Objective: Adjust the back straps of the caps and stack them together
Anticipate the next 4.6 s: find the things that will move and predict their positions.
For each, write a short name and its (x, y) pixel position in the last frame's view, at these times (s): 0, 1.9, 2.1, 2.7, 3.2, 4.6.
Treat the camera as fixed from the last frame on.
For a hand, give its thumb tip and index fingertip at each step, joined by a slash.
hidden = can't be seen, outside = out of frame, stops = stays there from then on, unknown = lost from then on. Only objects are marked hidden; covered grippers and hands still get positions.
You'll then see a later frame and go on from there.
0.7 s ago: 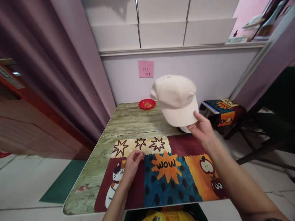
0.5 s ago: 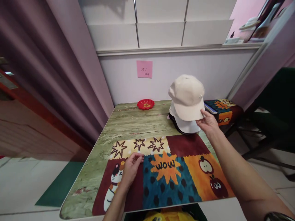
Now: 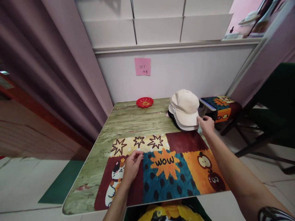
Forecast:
white baseball cap: (180, 123) (180, 123) (175, 129) (178, 115) (179, 109) (177, 111)
right hand: (197, 116)/(202, 115) (184, 118)/(197, 114) (196, 120)/(199, 123) (192, 120)/(190, 120) stops

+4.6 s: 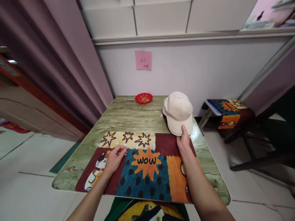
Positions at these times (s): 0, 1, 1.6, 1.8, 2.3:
left hand: (128, 149)/(127, 150) (123, 153)/(123, 156) (123, 152)/(125, 154) (127, 146)/(127, 148) (127, 118)/(128, 118)
right hand: (182, 125)/(185, 123) (163, 145)/(165, 144) (152, 145)/(153, 146) (148, 142)/(149, 143) (132, 117)/(135, 110)

